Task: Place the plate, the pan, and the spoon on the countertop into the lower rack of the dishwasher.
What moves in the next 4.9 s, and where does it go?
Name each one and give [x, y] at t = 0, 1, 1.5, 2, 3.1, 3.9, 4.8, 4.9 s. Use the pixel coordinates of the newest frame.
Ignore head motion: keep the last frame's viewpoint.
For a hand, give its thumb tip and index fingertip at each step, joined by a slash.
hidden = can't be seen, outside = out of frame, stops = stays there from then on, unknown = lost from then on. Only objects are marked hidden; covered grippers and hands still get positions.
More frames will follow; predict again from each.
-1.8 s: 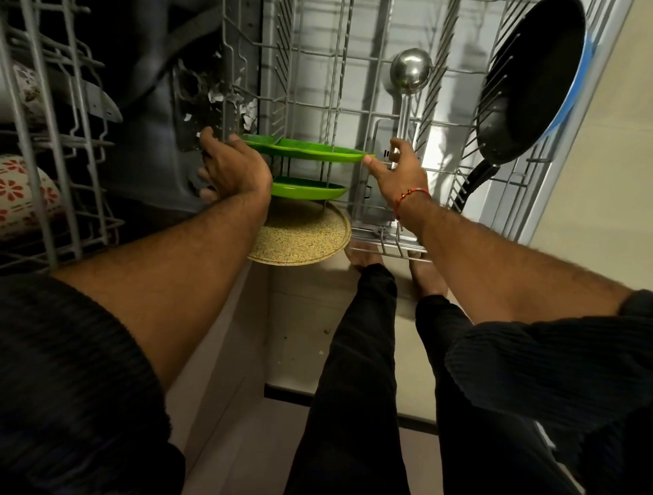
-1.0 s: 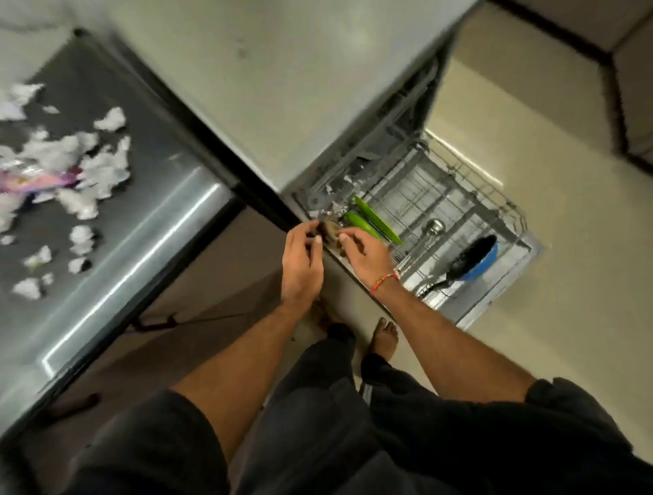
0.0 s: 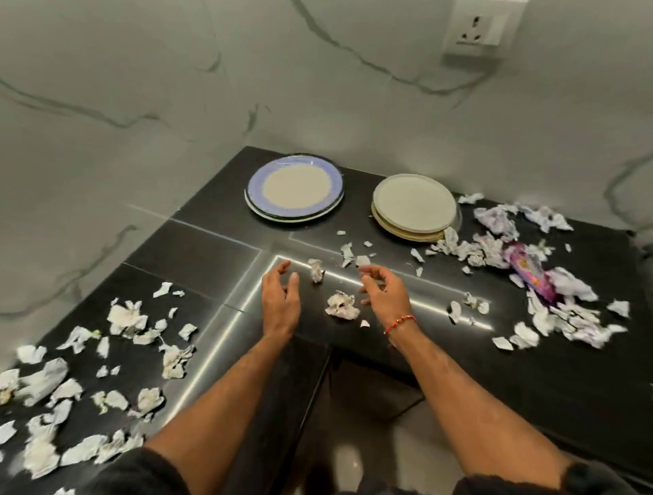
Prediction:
white plate: [414, 202] [396, 221] [489, 320] outside outside outside stops
left hand: [294, 273]/[290, 261] [346, 218]/[354, 226] [442, 293]/[451, 272] outside outside outside [525, 395]/[529, 398] [472, 352]/[476, 349]
right hand: [366, 275]/[361, 269] [398, 241]/[400, 235] [554, 364]/[568, 336] outside outside outside [580, 445]/[571, 436] [527, 389]/[524, 381]

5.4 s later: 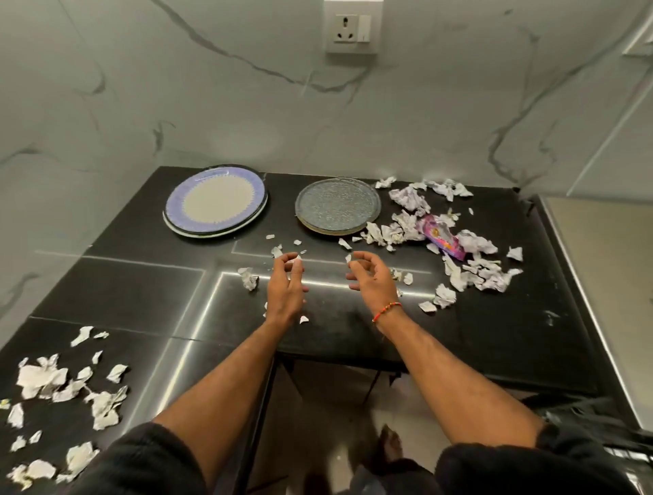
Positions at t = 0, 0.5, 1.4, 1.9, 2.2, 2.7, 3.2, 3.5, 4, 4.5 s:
grey speckled plate: [338, 204] [338, 204] [313, 232] [338, 257] [383, 301] [596, 440] outside outside outside outside
left hand: [299, 260]/[298, 257] [312, 231]/[303, 231] [278, 243]/[276, 240] [284, 257]/[291, 246] [334, 282]/[346, 270] [540, 379]/[562, 386] outside outside outside outside
right hand: [352, 262]/[352, 255] [356, 236]/[354, 225] [365, 239]/[358, 232] [374, 263]/[390, 251] [436, 311]/[454, 298] outside outside outside outside outside

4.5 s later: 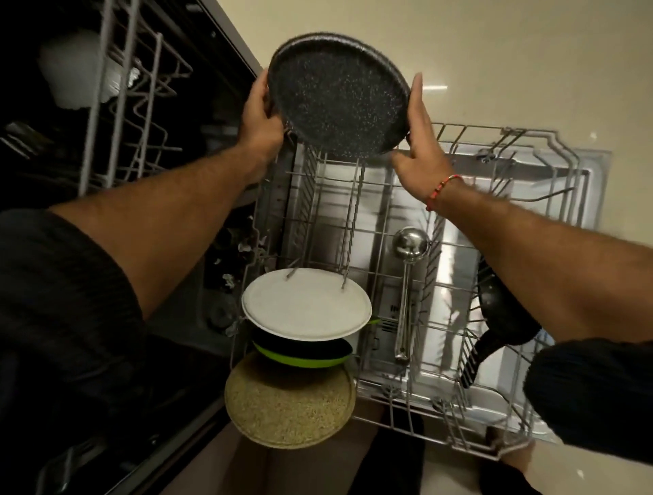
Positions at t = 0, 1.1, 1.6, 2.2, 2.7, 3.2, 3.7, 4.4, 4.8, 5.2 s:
grey speckled plate: [339, 96] [352, 116] [326, 98] [339, 125] [331, 126] stops
left hand: [289, 123]/[271, 81] [298, 122]/[291, 95] [289, 124]/[266, 98] [293, 157]/[268, 124] [335, 287]/[298, 212] unknown
right hand: [390, 159]/[424, 83] [396, 167]/[431, 105] [392, 149]/[408, 72] [398, 176]/[412, 111] [450, 261]/[441, 181] unknown

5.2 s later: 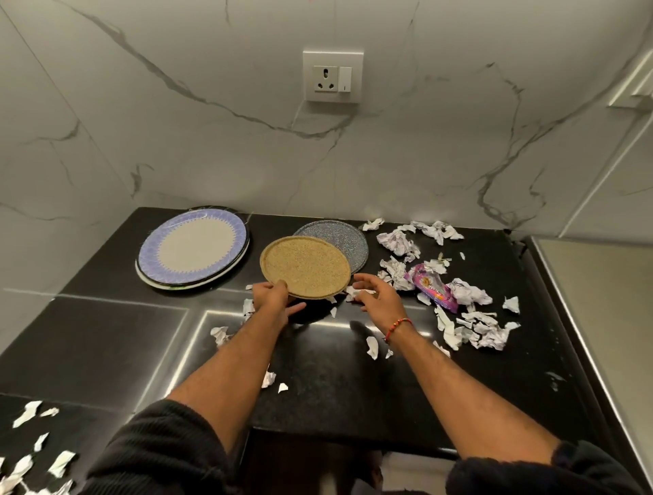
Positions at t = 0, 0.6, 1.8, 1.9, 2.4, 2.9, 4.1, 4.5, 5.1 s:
tan speckled plate: [305, 266] [430, 330] outside outside outside outside outside stops
left hand: [287, 286]/[279, 285] [368, 300]/[371, 290] outside outside outside outside outside outside [496, 452]/[475, 398]
right hand: [361, 294]/[354, 277] [481, 362]/[492, 342] outside outside outside outside outside outside [556, 464]/[539, 420]

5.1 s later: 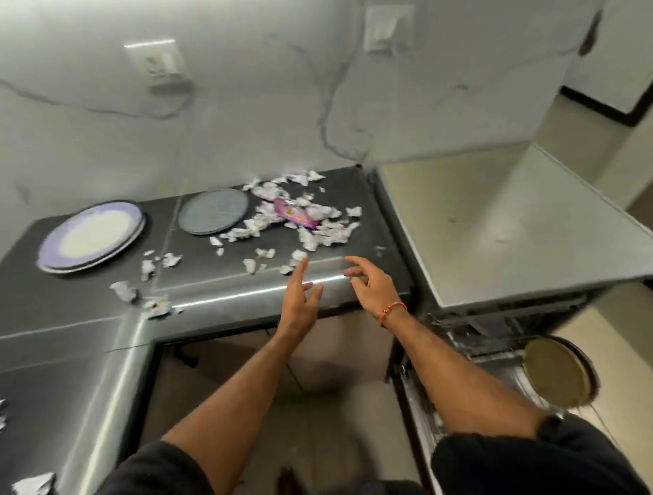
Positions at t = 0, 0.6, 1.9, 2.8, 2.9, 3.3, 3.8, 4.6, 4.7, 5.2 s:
grey speckled plate: [213, 211] [213, 211] [206, 192] [427, 268] [486, 295] [648, 370] [617, 378] [552, 374] [545, 373] [543, 372]
left hand: [311, 286]/[296, 259] [172, 271]/[163, 253] [198, 226]/[192, 222] [385, 257]/[388, 250] [433, 270]/[434, 262] [587, 315]/[596, 305] [572, 345]/[588, 328] [526, 356]/[536, 342] [517, 355]/[527, 341] [508, 358]/[518, 341]
right hand: [348, 282]/[336, 260] [227, 247]/[220, 230] [240, 200]/[241, 187] [490, 286]/[501, 276] [547, 319]/[559, 311] outside [644, 432]/outside [548, 410]/[587, 402] [543, 409]/[581, 401] [554, 422]/[587, 411]

